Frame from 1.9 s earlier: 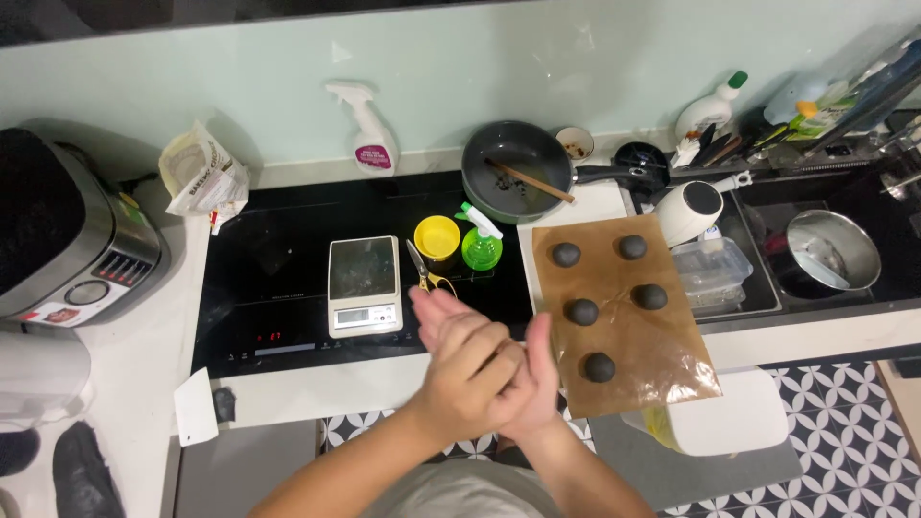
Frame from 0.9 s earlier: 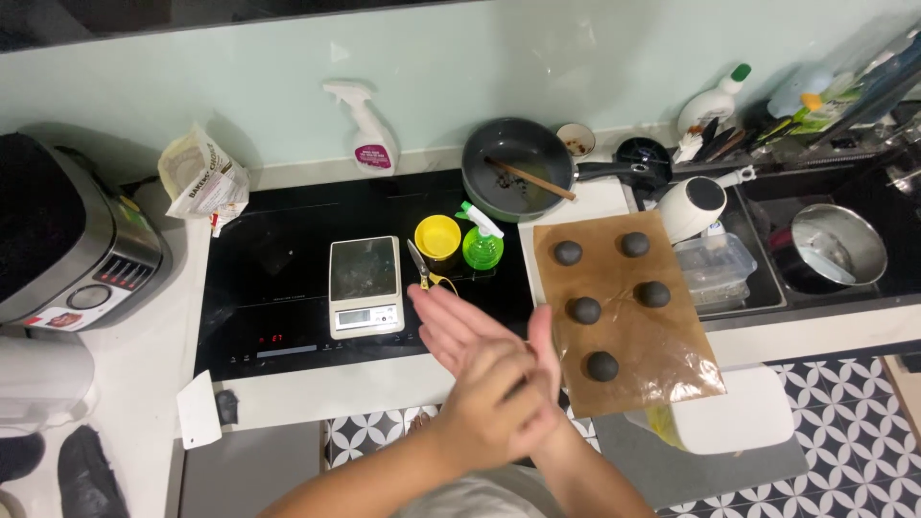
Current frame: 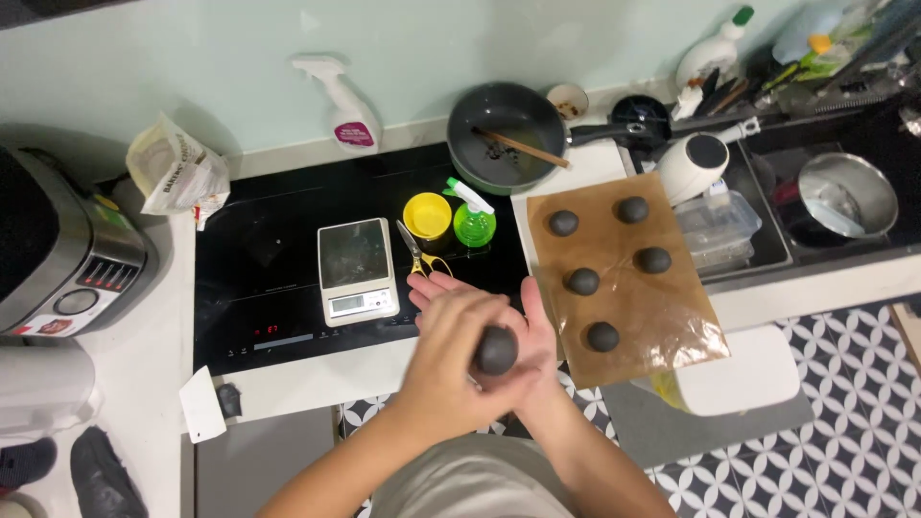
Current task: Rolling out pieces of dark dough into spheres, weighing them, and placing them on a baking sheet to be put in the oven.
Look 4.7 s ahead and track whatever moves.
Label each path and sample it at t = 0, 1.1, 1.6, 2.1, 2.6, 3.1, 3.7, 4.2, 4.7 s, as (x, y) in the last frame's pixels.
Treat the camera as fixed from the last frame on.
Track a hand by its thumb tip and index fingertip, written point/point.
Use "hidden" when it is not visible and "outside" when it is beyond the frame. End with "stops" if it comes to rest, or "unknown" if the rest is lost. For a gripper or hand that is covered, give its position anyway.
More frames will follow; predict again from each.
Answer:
dark dough ball: (495, 350) (666, 329) (660, 329) (655, 328) (674, 377) (698, 408) outside outside outside
light brown baking sheet: (625, 278) (625, 278) (625, 278) (604, 284) (607, 339) (598, 446) outside outside outside
left hand: (530, 372)/(504, 311) (676, 344)/(680, 321) (672, 344)/(688, 321) (560, 345)/(549, 347) (536, 369)/(546, 368) outside/(547, 497) outside unknown
right hand: (538, 274)/(433, 274) (707, 384)/(667, 372) (679, 397)/(656, 395) (630, 357)/(620, 348) (647, 415)/(637, 400) (716, 479)/(693, 437) outside outside outside

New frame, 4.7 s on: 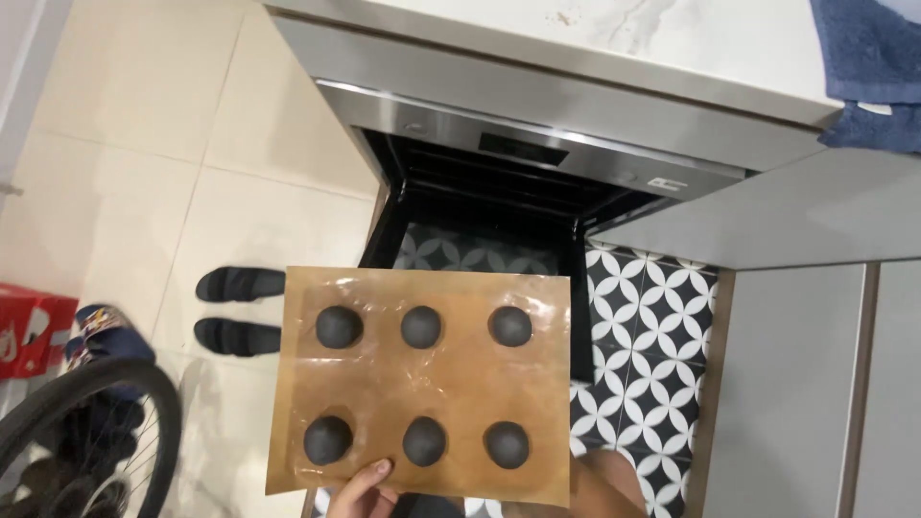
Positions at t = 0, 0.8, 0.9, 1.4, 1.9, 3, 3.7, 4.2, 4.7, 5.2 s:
dark dough ball: (509, 325) (550, 325) (551, 324) (567, 307) (562, 287) (555, 267) hidden hidden hidden hidden
light brown baking sheet: (423, 383) (475, 359) (477, 354) (501, 334) (493, 312) (489, 292) (487, 284) (496, 276) (506, 275) (512, 268)
wooden cutting board: hidden hidden hidden hidden hidden hidden (480, 356) (484, 372) (488, 377) (491, 375)
oven door: (482, 259) outside outside outside (463, 480) (445, 471) stops
left hand: (385, 474)/(394, 435) (437, 417)/(448, 411) (441, 412)/(453, 403) (467, 378)/(478, 369) (461, 353)/(472, 347) (465, 348)/(469, 329) (468, 359)/(472, 342) (462, 392)/(462, 370) (464, 399)/(467, 376) (465, 405)/(470, 387)
right hand: (529, 358)/(528, 351) (606, 340)/(579, 349) (603, 341)/(599, 350) (547, 368)/(557, 364) outside/(481, 473) (491, 310)/(513, 278) (487, 278)/(517, 253) (497, 262)/(515, 248) (517, 262)/(527, 250) (525, 252)/(533, 247)

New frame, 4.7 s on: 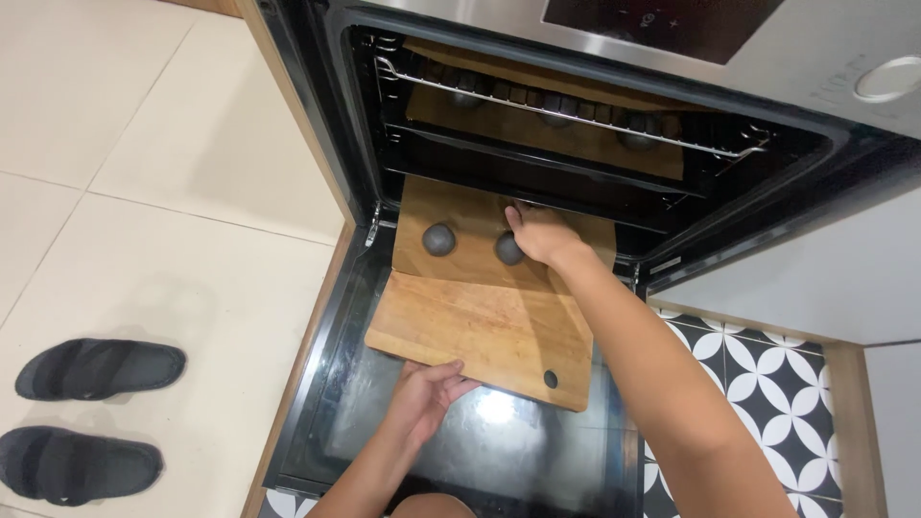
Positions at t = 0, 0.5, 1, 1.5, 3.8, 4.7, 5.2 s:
light brown baking sheet: (489, 235) (495, 228) (505, 220) (512, 207) hidden hidden hidden
wooden cutting board: (482, 334) (487, 330) (483, 324) (474, 328) outside outside outside
oven door: (460, 403) (460, 403) (460, 403) (460, 403) hidden (400, 236) (400, 236)
left hand: (456, 360)/(456, 337) (458, 365)/(462, 347) (455, 376)/(456, 358) (447, 383)/(440, 361) unknown
right hand: (508, 207)/(514, 201) (515, 199)/(520, 199) (524, 177)/(529, 176) (501, 222)/(534, 190) outside outside outside

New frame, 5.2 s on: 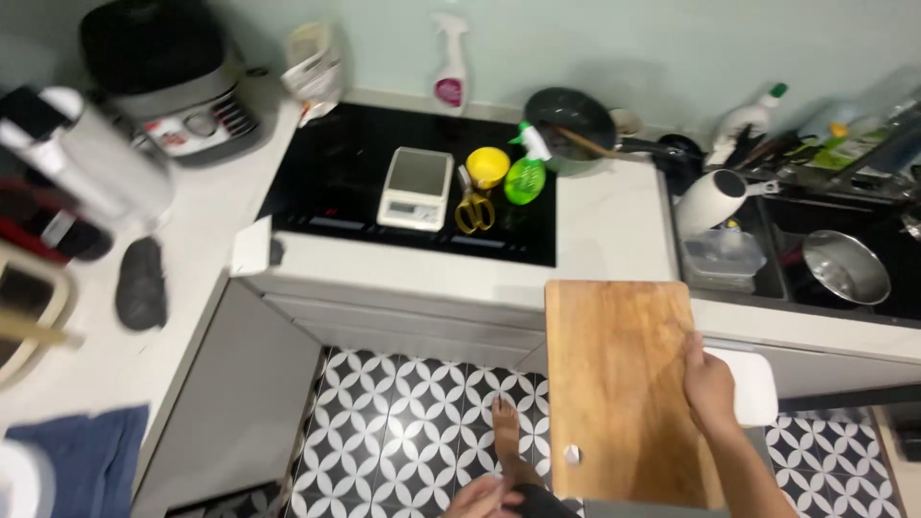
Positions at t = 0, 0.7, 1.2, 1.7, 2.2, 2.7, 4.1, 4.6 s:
wooden cutting board: (630, 391) (609, 305) hidden hidden hidden hidden hidden hidden
right hand: (692, 335)/(683, 367) (639, 275)/(651, 306) unknown

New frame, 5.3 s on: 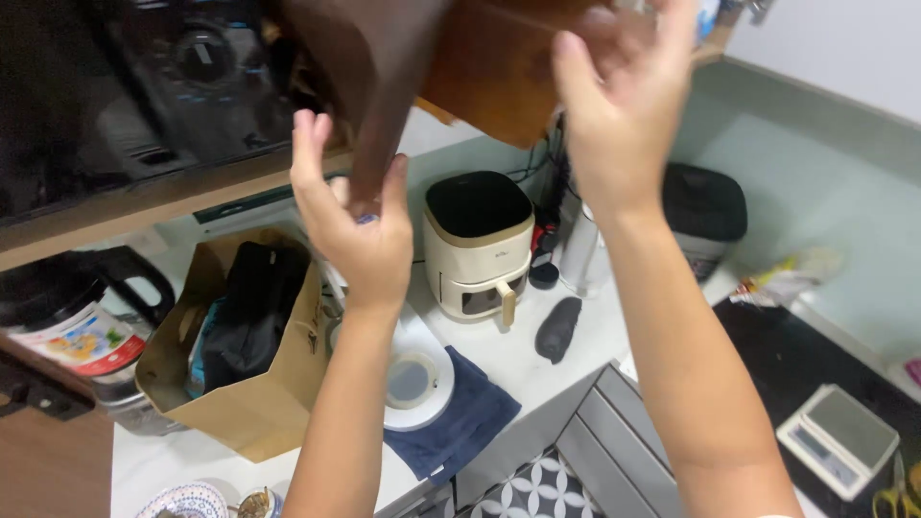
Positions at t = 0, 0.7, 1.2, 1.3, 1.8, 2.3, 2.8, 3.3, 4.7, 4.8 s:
dark brown baking mat: (432, 72) outside outside outside outside outside outside stops
white dough scraper: (648, 359) (648, 359) (648, 359) (648, 359) (648, 359) (648, 359) (621, 349) (618, 328) (617, 364) (622, 367)
small dark dough piece: (657, 371) (657, 371) (657, 371) (657, 371) (657, 371) (657, 371) (657, 371) (619, 357) (801, 411) (801, 411)
left hand: (402, 158)/(314, 119) outside outside outside outside outside (629, 357)/(596, 326) (614, 341)/(604, 326) (619, 359)/(598, 352) (623, 364)/(601, 355)
right hand: (555, 43)/outside outside outside outside outside outside (753, 450)/(759, 432) (618, 362)/(628, 341) (645, 378)/(654, 365) (644, 380)/(653, 366)

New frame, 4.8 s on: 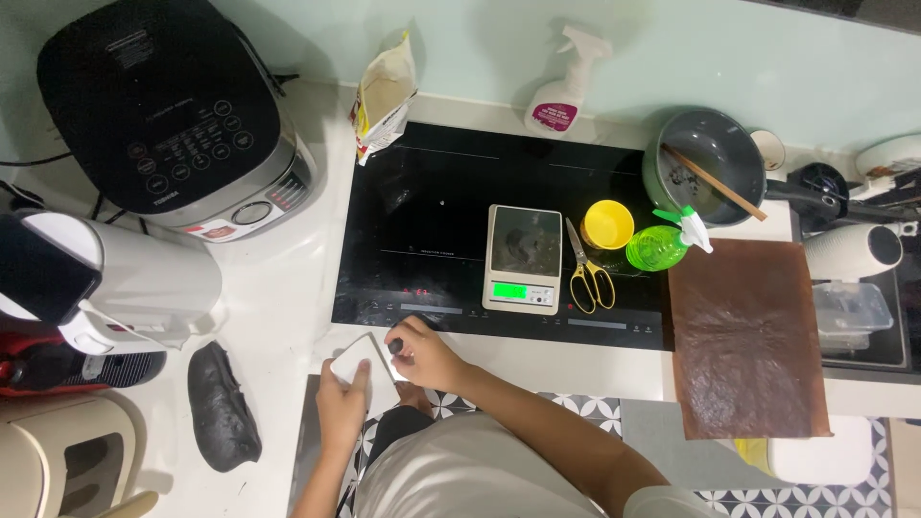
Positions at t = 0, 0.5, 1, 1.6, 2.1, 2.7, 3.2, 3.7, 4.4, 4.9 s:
white dough scraper: (366, 371) (383, 350) (376, 370) (353, 383) (364, 402) (195, 414) (186, 357) (213, 508) (218, 379) (365, 357)
tiny dark dough scrap: (394, 347) (399, 348) (404, 349) (397, 365) (512, 260) hidden hidden hidden hidden hidden
long dark dough log: (222, 407) (222, 407) (222, 407) (222, 407) (222, 407) (222, 407) (225, 403) (216, 407) (273, 359) (324, 341)
left hand: (365, 364)/(342, 362) (397, 356)/(375, 354) (376, 363)/(355, 363) (357, 381)/(337, 382) (368, 391)/(351, 390) (193, 409)/(179, 416) (189, 367)/(171, 372) (193, 506)/(184, 517) (221, 370)/(222, 380) (361, 354)/(345, 354)
right hand: (395, 360)/(390, 341) (406, 358)/(396, 345) (491, 280)/(498, 251) (393, 373)/(391, 365) (496, 259)/(501, 244) (322, 329)/(315, 321) (205, 366)/(228, 338) (238, 376)/(228, 367) (326, 378)/(315, 356) (407, 347)/(409, 333)

